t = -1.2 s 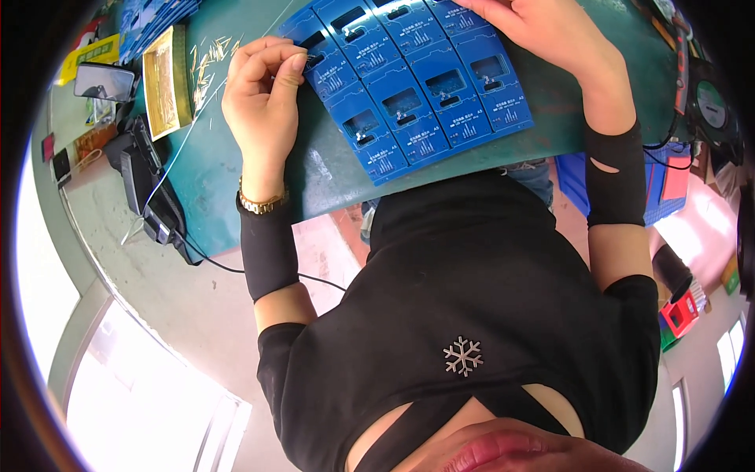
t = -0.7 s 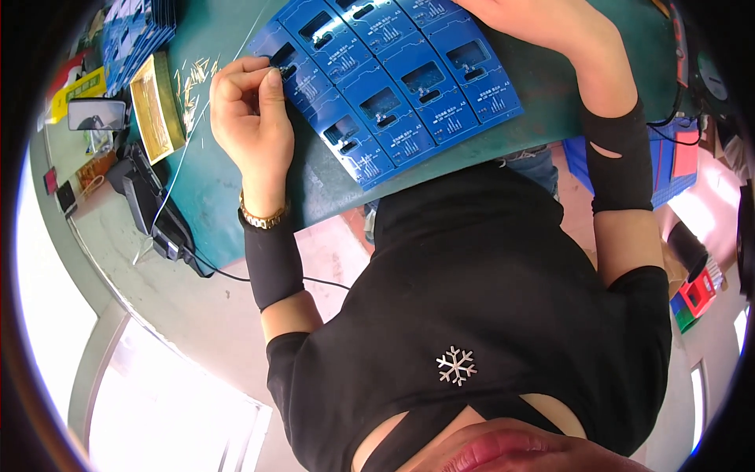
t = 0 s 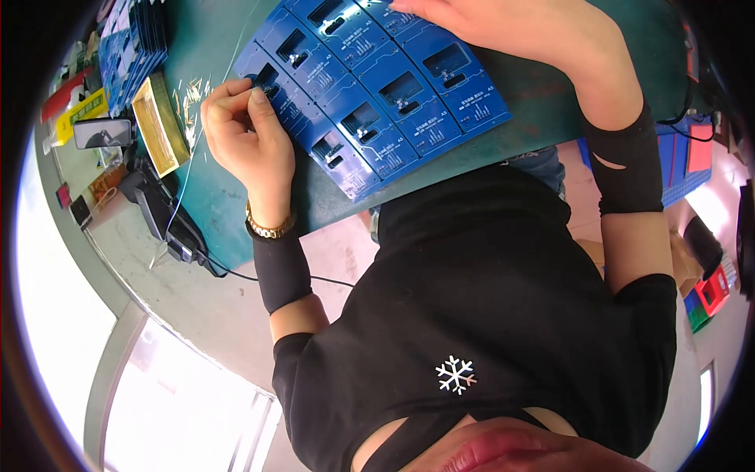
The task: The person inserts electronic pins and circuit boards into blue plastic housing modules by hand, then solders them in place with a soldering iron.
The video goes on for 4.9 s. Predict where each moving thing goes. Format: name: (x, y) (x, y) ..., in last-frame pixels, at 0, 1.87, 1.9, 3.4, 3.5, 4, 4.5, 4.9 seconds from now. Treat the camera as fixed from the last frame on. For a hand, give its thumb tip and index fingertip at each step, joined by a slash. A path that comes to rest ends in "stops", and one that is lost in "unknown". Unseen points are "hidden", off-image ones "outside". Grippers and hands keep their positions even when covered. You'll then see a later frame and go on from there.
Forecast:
small gold pin: hidden outside outside (328, 17) (321, 18) (334, 13) (324, 23) (322, 22)
small gold pin: hidden hidden hidden hidden (198, 63) (224, 71) (286, 48) (297, 46)
left hand: (258, 87)/(254, 97) (266, 117)/(277, 70) (267, 117)/(276, 70) (202, 68)/(196, 67) (192, 69)/(185, 66) (217, 77)/(217, 60) (285, 53)/(262, 21) (289, 53)/(261, 18)
right hand: outside outside outside (342, 4)/(333, 0) (330, 1)/outside outside (340, 9)/(345, 7) (335, 8)/(344, 8)

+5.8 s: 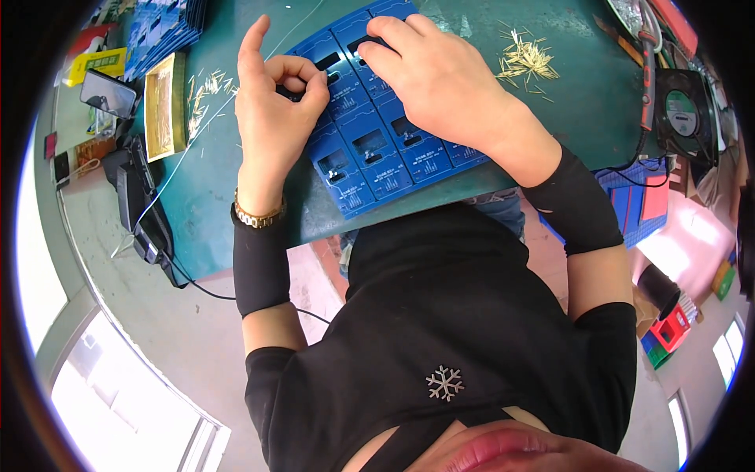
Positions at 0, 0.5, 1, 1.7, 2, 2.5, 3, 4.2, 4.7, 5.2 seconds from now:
left hand: (318, 78)/(267, 24) (327, 80)/(326, 68) (357, 123)/(332, 63) (393, 107)/(370, 51) (228, 74)/(219, 70) (225, 82)/(218, 80) (231, 70)/(234, 56) (235, 68)/(221, 45) (244, 66)/(228, 43) (283, 67)/(269, 26)
right hand: (393, 69)/(370, 47) (436, 42)/(416, 30) (504, 24)/(509, 20) (511, 4)/outside outside (367, 36)/(340, 16) (375, 41)/(359, 30) (367, 40)/(339, 11) (382, 60)/(373, 55) (300, 66)/(297, 56)

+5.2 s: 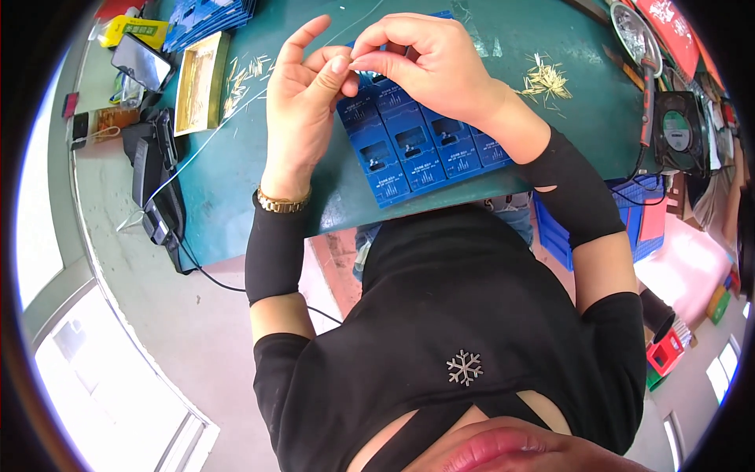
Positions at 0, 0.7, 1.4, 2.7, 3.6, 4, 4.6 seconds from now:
small gold pin: hidden hidden hidden (540, 55) (442, 40) (411, 56) (410, 60)
left hand: (344, 57)/(329, 21) (276, 51)/(285, 48) (280, 57)/(278, 54) (268, 58)/(272, 53) (283, 60)/(287, 52) (300, 60)/(293, 43) (313, 65)/(298, 39)
right hand: (358, 60)/(356, 51) (423, 53)/(422, 47) (418, 60)/(416, 55) (550, 55)/(553, 54) (461, 35)/(448, 15) (423, 50)/(406, 23) (423, 56)/(411, 8)

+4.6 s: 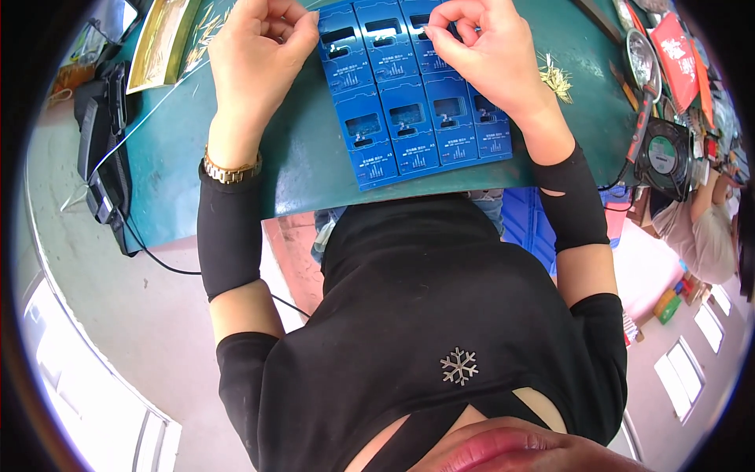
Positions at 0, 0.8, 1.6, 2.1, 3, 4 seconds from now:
small gold pin: (320, 14) (329, 19) (365, 30) (381, 31) (375, 36) (309, 10)
left hand: (306, 16)/outside (314, 23)/outside (360, 29)/outside (354, 38)/outside (360, 38)/outside (297, 1)/outside
right hand: (438, 29)/outside (431, 28)/outside (436, 41)/(435, 35) (542, 32)/(541, 27) (542, 51)/(544, 45) (544, 16)/(538, 6)

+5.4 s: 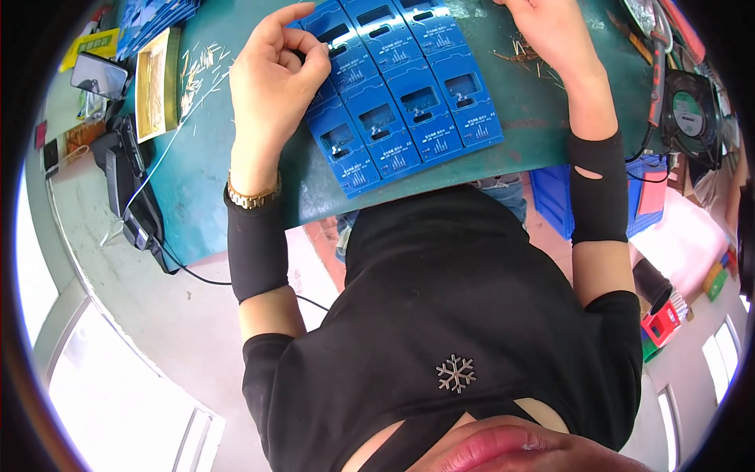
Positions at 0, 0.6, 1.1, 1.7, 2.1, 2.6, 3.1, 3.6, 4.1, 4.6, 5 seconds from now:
small gold pin: hidden hidden (475, 2) (475, 10) (472, 59) (462, 87) (463, 84) (455, 91) stops
left hand: (317, 51)/(311, 10) (319, 52)/(323, 26) (347, 84)/(333, 48) (230, 44)/(224, 47) (226, 41)/(220, 36) (242, 50)/(245, 41) (259, 46)/(257, 44) (285, 45)/(287, 46) (318, 41)/(312, 35) (323, 51)/(325, 42) (292, 83)/(335, 44)
right hand: outside outside outside (481, 2)/(486, 0) (478, 55)/(484, 52) (468, 88)/(474, 85) (469, 87)/(476, 86) (462, 88)/(472, 89) (460, 98)/(463, 90) (452, 105)/(457, 91) (459, 110)/(458, 93)

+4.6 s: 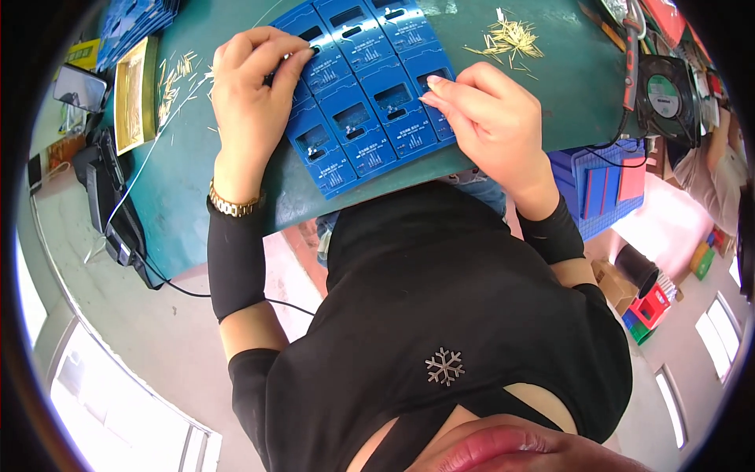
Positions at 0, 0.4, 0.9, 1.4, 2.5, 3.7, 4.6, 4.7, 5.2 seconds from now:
left hand: (299, 54)/(300, 45) (268, 88)/(310, 47) (270, 76)/(278, 41) (313, 88)/(304, 46) (216, 133)/(209, 138) (303, 145)/(296, 145) (294, 146)/(287, 149) (294, 147)/(288, 152) (291, 150)/(288, 161)
right hand: (427, 102)/(432, 88) (434, 106)/(432, 90) (434, 96)/(429, 79) (458, 101)/(431, 87) (504, 50)/(496, 33) (489, 33)/(484, 26) (493, 55)/(474, 48) (494, 58)/(475, 51) (490, 69)/(469, 59)

